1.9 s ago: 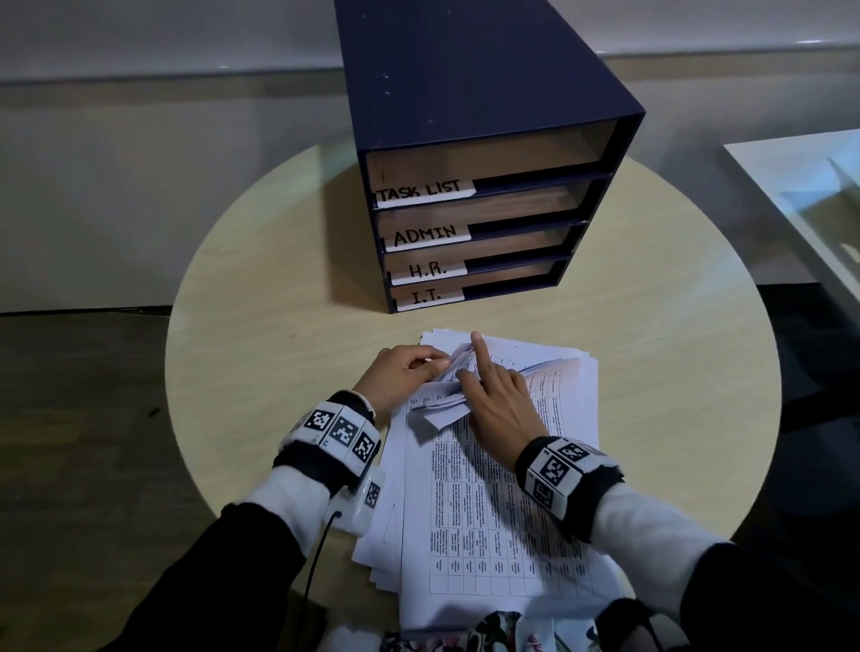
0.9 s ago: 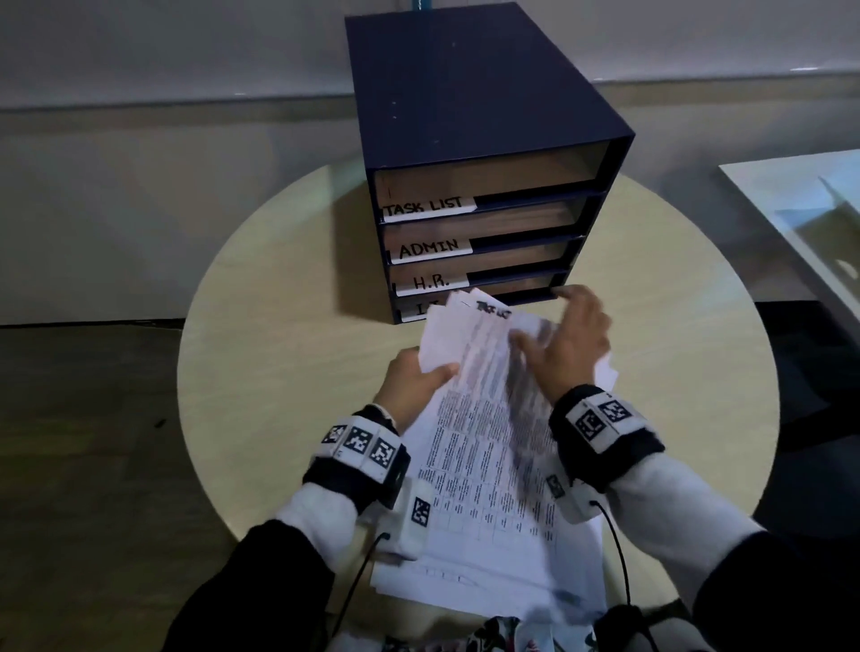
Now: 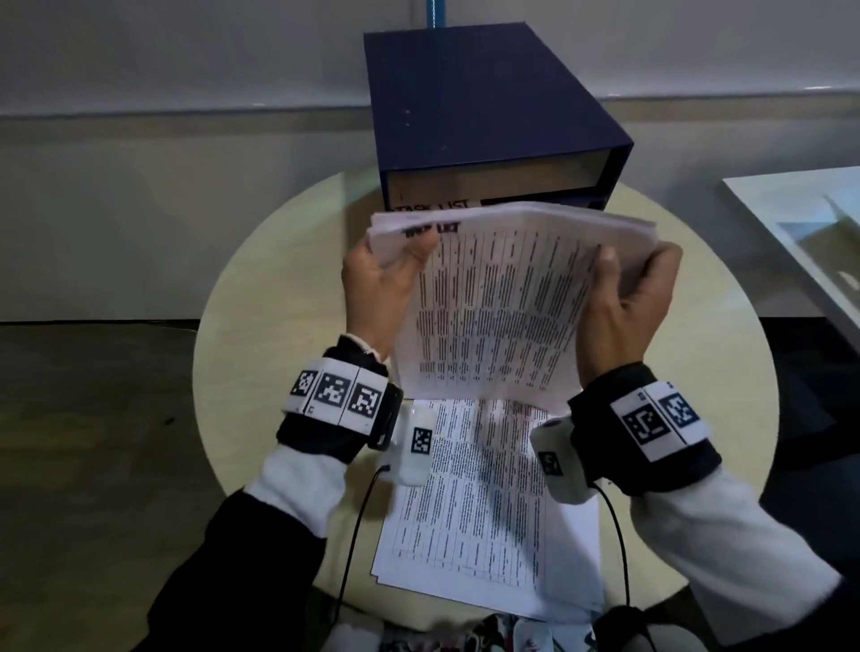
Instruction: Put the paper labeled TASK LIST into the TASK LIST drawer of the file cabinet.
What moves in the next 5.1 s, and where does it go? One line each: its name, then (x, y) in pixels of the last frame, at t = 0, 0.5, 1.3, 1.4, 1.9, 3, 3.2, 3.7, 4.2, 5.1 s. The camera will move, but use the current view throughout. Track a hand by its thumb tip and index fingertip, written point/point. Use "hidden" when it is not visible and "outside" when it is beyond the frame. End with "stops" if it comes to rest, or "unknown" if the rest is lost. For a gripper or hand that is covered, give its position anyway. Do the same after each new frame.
paper stack with black TASK LIST heading: (500, 307) (499, 305) (496, 214) (489, 204) (483, 189) hidden hidden hidden hidden hidden
paper stack with blue TASK LIST heading: (490, 497) (490, 497) (490, 497) (490, 497) (490, 497) (490, 497) (490, 497) (490, 497) (490, 456) (491, 465)
left hand: (442, 226)/(429, 226) (436, 286)/(413, 299) (431, 226)/(431, 237) (429, 227)/(432, 230) (434, 204)/(427, 220) (441, 222)/(433, 201) (435, 255)/(437, 232) (446, 361)/(447, 341) (437, 336)/(439, 362) (426, 362)/(429, 369)
right hand: (607, 249)/(628, 265) (580, 301)/(579, 311) (596, 254)/(593, 251) (587, 228)/(579, 224) (570, 197)/(570, 189) (527, 202)/(519, 199) (515, 244)/(508, 239) (495, 371)/(493, 354) (492, 404)/(485, 368) (497, 435)/(488, 417)

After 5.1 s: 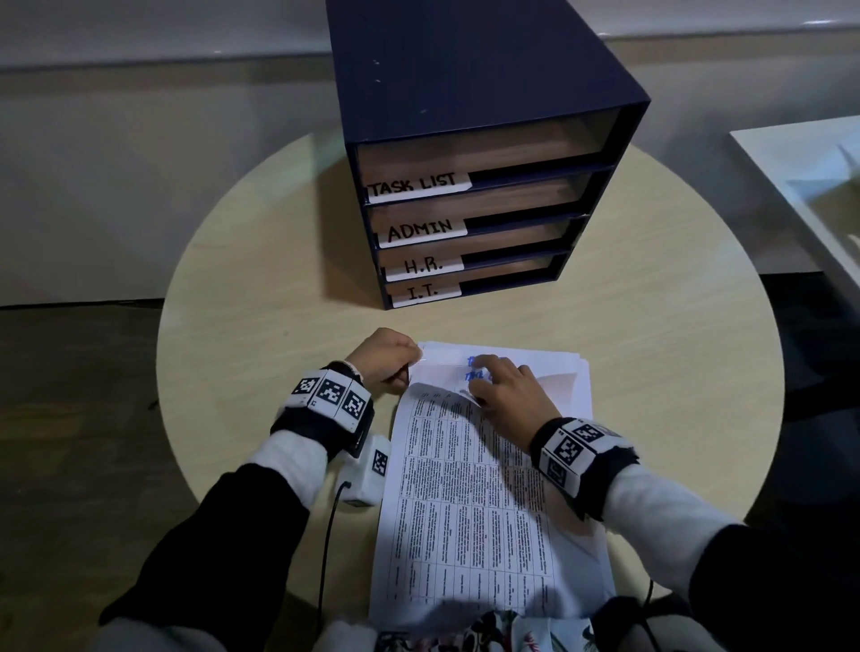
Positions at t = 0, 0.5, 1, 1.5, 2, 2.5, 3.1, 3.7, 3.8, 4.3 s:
left hand: (415, 355)/(418, 364) (403, 366)/(417, 351) (415, 357)/(437, 355) (413, 363)/(423, 352) (434, 358)/(430, 367) (426, 342)/(433, 364) (428, 344)/(434, 364) (441, 371)/(436, 379) (446, 387)/(436, 392) (424, 359)/(429, 346)
right hand: (492, 428)/(483, 412) (493, 423)/(475, 406) (486, 422)/(463, 403) (487, 418)/(447, 392) (504, 441)/(461, 407) (494, 445)/(459, 407) (486, 434)/(459, 404) (482, 428)/(460, 361) (483, 427)/(461, 363) (486, 434)/(463, 409)

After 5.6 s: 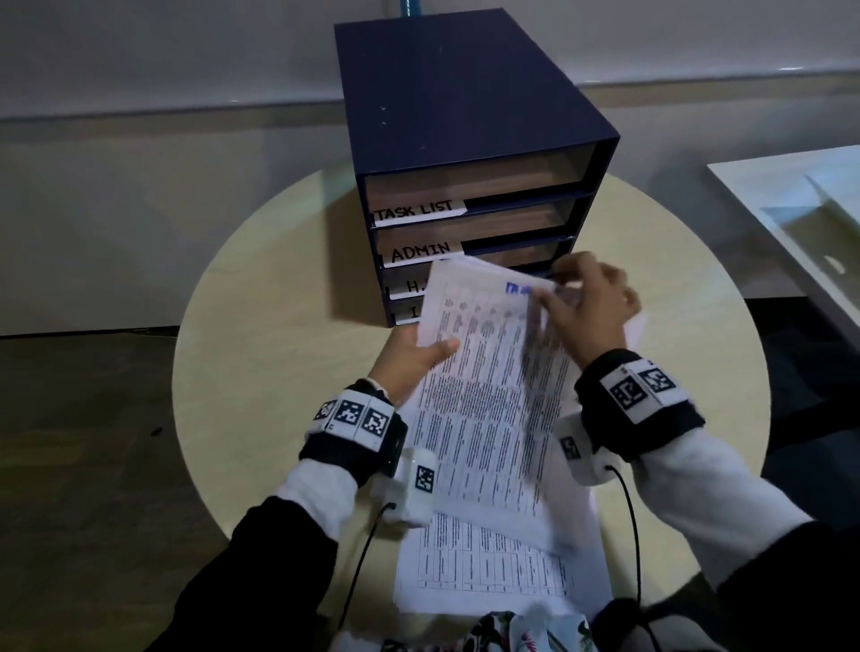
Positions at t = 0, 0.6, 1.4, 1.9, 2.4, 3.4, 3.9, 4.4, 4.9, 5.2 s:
paper stack with blue TASK LIST heading: (500, 403) (508, 266) (498, 326) (501, 308) (488, 265) (463, 180) stops
paper stack with red TASK LIST heading: (494, 565) (494, 565) (494, 565) (494, 565) (494, 565) (494, 565) (494, 565) (494, 565) (494, 565) (496, 476)
left hand: (455, 348)/(456, 335) (437, 226)/(426, 209) (446, 293)/(430, 288) (452, 253)/(432, 249) (427, 202)/(393, 223) (408, 219)/(403, 211) (405, 212)/(411, 207) (426, 303)/(443, 302) (420, 370)/(424, 360) (433, 361)/(441, 362)
right hand: (537, 290)/(555, 270) (605, 241)/(620, 221) (581, 283)/(582, 294) (578, 339)/(574, 327) (581, 321)/(576, 306) (549, 182)/(549, 170) (527, 180)/(524, 190) (511, 290)/(505, 285) (466, 419)/(473, 362) (466, 420)/(478, 342)

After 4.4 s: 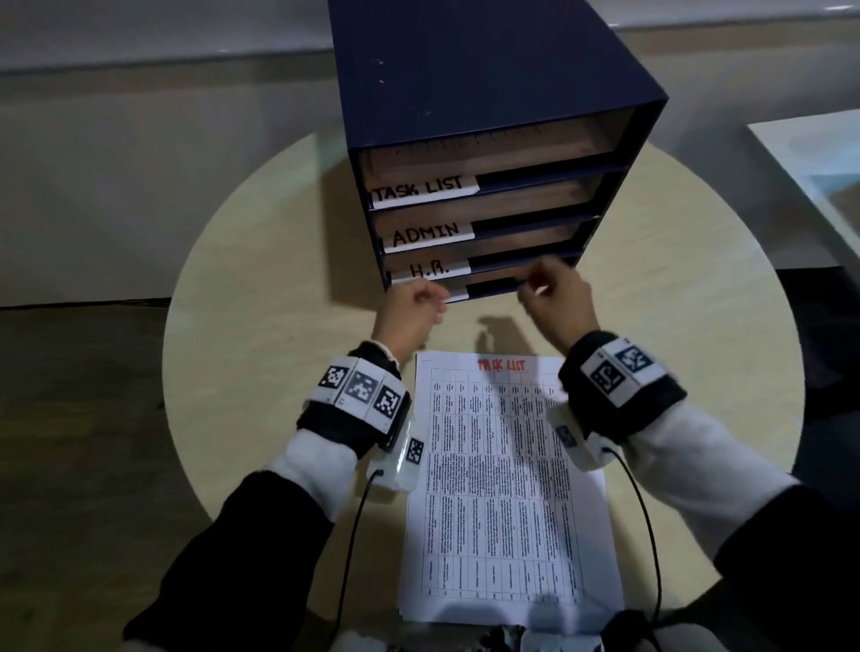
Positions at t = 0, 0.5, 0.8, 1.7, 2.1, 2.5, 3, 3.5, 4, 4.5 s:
paper stack with red TASK LIST heading: (508, 481) (508, 481) (507, 484) (507, 491) (506, 490) (505, 491) (503, 493) (499, 504) (494, 436) (506, 290)
left hand: (432, 293)/(451, 293) (426, 363)/(430, 350) (439, 353)/(448, 354) (422, 364)/(434, 350) (422, 366)/(423, 348) (417, 357)/(428, 364) (438, 353)/(444, 348) (453, 380)/(445, 389) (457, 342)/(466, 338) (429, 227)/(399, 223)
right hand: (528, 279)/(520, 273) (474, 416)/(482, 354) (474, 418)/(488, 333) (489, 449)/(484, 387) (494, 416)/(482, 348) (492, 417)/(481, 345) (494, 427)/(491, 402) (480, 447)/(481, 379) (520, 310)/(540, 338) (610, 230)/(631, 231)

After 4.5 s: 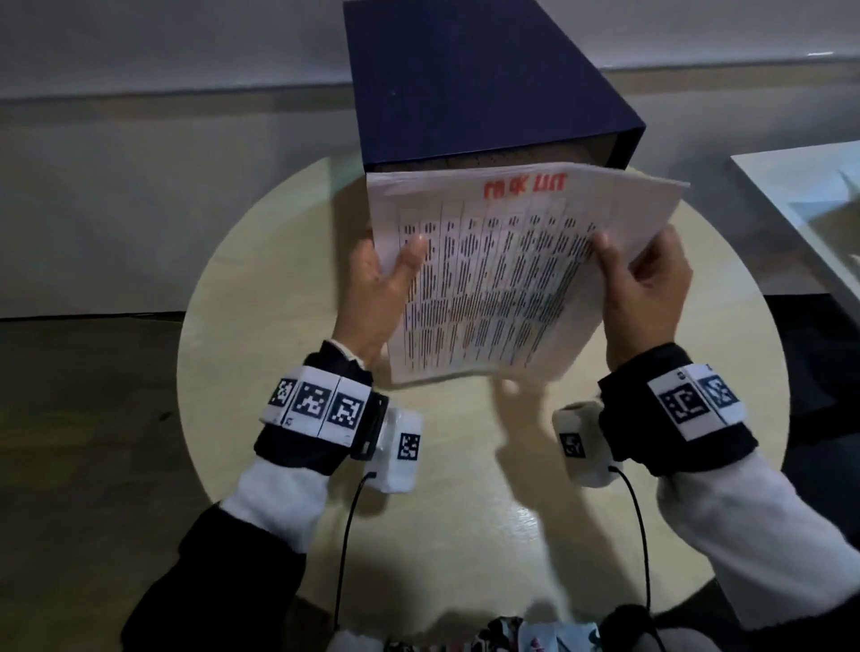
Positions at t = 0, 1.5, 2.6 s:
paper stack with red TASK LIST heading: (500, 276) (493, 180) (485, 168)
left hand: (435, 230)/(407, 230) (424, 204)/(422, 208) (421, 203)/(423, 204)
right hand: (595, 238)/(614, 238) (586, 208)/(580, 193) (530, 183)/(526, 197)

